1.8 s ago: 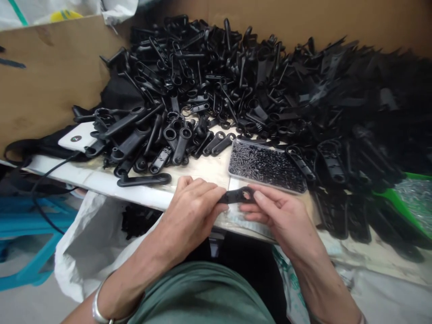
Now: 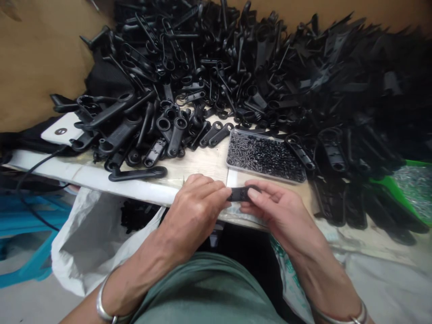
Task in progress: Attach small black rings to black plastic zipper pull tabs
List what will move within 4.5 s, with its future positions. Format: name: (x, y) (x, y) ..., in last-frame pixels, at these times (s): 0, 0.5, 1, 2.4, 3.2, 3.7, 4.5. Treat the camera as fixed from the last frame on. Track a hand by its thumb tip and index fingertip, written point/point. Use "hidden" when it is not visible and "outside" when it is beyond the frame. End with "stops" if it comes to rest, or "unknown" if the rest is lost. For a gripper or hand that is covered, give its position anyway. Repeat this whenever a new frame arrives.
left hand: (232, 199)/(231, 202) (228, 197)/(228, 201) (222, 195)/(222, 198) (246, 160)/(248, 164) (257, 163)/(263, 161) (260, 171)/(257, 160) (256, 180)/(258, 168)
right hand: (248, 190)/(245, 184) (251, 187)/(245, 182) (262, 186)/(257, 180) (265, 153)/(262, 156) (282, 164)/(277, 165) (286, 161)/(280, 158) (261, 175)/(265, 171)

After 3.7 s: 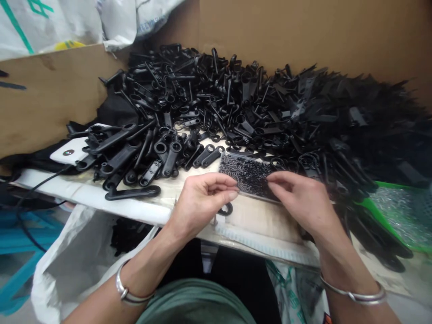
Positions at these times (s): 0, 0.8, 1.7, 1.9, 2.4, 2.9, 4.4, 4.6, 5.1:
black plastic pull tab with round hole: (225, 209) hidden hidden hidden (214, 207) (220, 212) stops
tiny metal spring pin: hidden (240, 196) (234, 199) (236, 201) (242, 204) (230, 213) hidden hidden hidden
left hand: (241, 194)/(239, 183) (239, 202)/(240, 191) (234, 202)/(238, 199) (234, 204)/(239, 200) (207, 214)/(214, 202) (208, 219)/(216, 215) (206, 217)/(216, 220) (204, 216)/(214, 223) (195, 226)/(222, 222)
right hand: (270, 183)/(265, 180) (242, 197)/(247, 193) (241, 204)/(241, 197) (243, 204)/(240, 199) (247, 207)/(246, 204) (237, 217)/(233, 218) (229, 218)/(224, 224) (231, 217)/(222, 220) (235, 214)/(239, 215)

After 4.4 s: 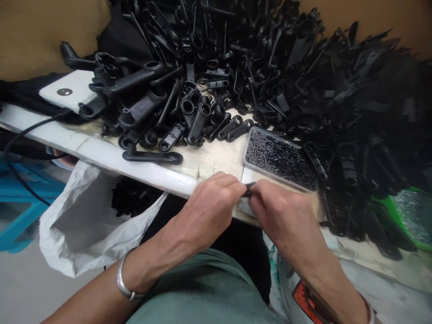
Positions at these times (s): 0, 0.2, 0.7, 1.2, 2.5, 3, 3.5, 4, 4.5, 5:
black plastic pull tab with round hole: (247, 189) (244, 189) (248, 189) (265, 191) hidden hidden hidden hidden hidden hidden
black plastic pull tab with round hole: (240, 131) (240, 131) (240, 131) (240, 131) (240, 131) (244, 125) (254, 149) (247, 191) (244, 187) (247, 186)
left hand: (234, 193)/(244, 197) (233, 191)/(242, 200) (221, 200)/(250, 200) (234, 204)/(275, 200) (217, 172)/(223, 172) (240, 130)/(236, 144) (267, 144)/(264, 154) (247, 192)/(256, 181) (239, 192)/(245, 186) (238, 190)/(248, 187)
right hand: (261, 197)/(254, 202) (263, 196)/(251, 198) (271, 193)/(273, 195) (292, 200)/(275, 182) unknown

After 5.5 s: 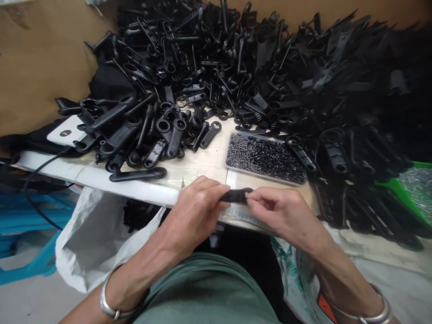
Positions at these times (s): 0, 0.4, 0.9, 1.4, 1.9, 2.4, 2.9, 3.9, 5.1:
black plastic pull tab with round hole: (235, 195) (238, 201) (236, 201) (228, 189) stops
left hand: (225, 201)/(233, 198) (228, 204)/(234, 202) (225, 204)/(233, 199) (216, 191)/(224, 188) (230, 153)/(231, 163) (231, 150)/(236, 162) (235, 149)/(237, 163) (245, 143)/(250, 153) (266, 163)/(260, 155)
right hand: (250, 201)/(250, 213) (261, 210)/(271, 225) (259, 210)/(265, 226) (256, 187)/(247, 189) (269, 155)/(265, 156) (271, 157)/(269, 159) (271, 158)/(270, 162) (286, 157)/(281, 158) (277, 165)/(274, 160)

